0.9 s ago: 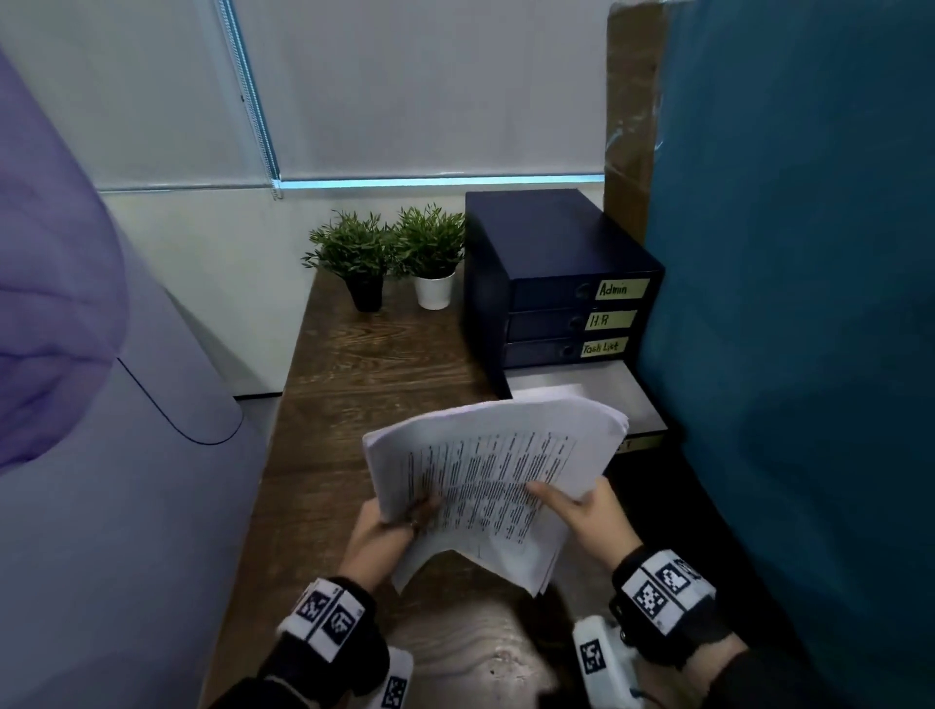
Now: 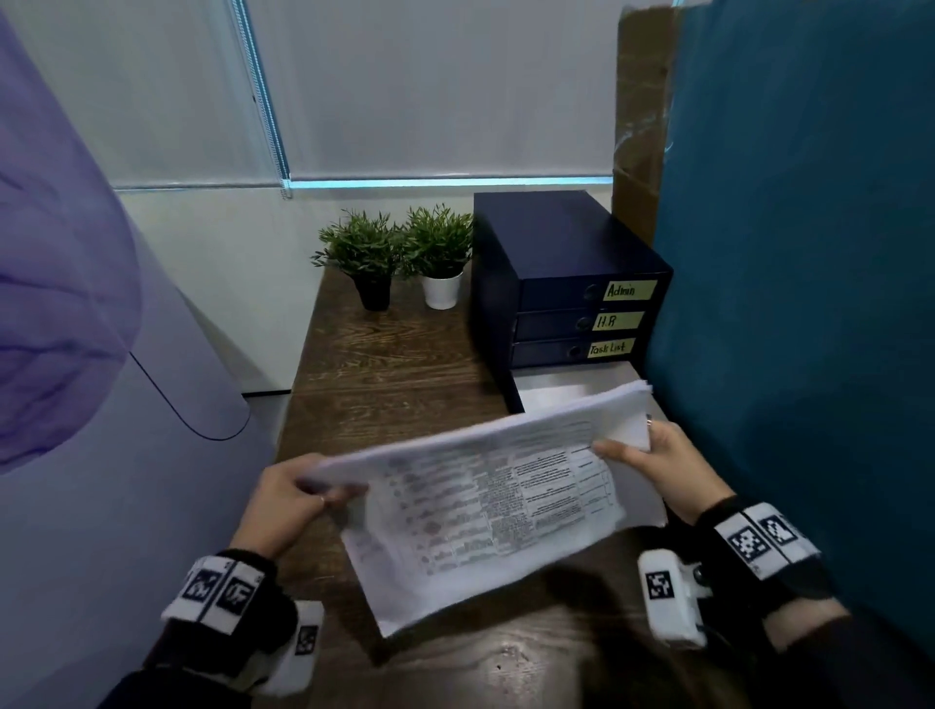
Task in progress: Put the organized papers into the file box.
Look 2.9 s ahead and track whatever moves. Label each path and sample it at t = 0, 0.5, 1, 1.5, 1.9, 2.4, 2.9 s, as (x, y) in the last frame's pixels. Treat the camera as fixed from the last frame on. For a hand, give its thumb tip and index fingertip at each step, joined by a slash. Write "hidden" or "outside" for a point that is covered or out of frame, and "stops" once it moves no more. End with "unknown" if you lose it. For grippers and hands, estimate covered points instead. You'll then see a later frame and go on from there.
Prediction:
stack of printed white papers: (489, 504) (480, 509) (514, 525) (633, 452) (598, 401) (585, 385) (585, 385)
navy file box drawer labeled IT: (577, 390) (577, 390) (577, 390) (577, 390) (577, 390) (598, 384) (594, 377)
left hand: (354, 489)/(353, 479) (390, 533)/(388, 520) (413, 513)/(413, 503) (413, 560)/(403, 506) (418, 610)/(405, 525) stops
right hand: (595, 447)/(586, 426) (573, 533)/(578, 511) (606, 531)/(595, 521) (690, 498)/(679, 493) (628, 437)/(617, 426) (590, 441)/(598, 428) (579, 430)/(590, 421)

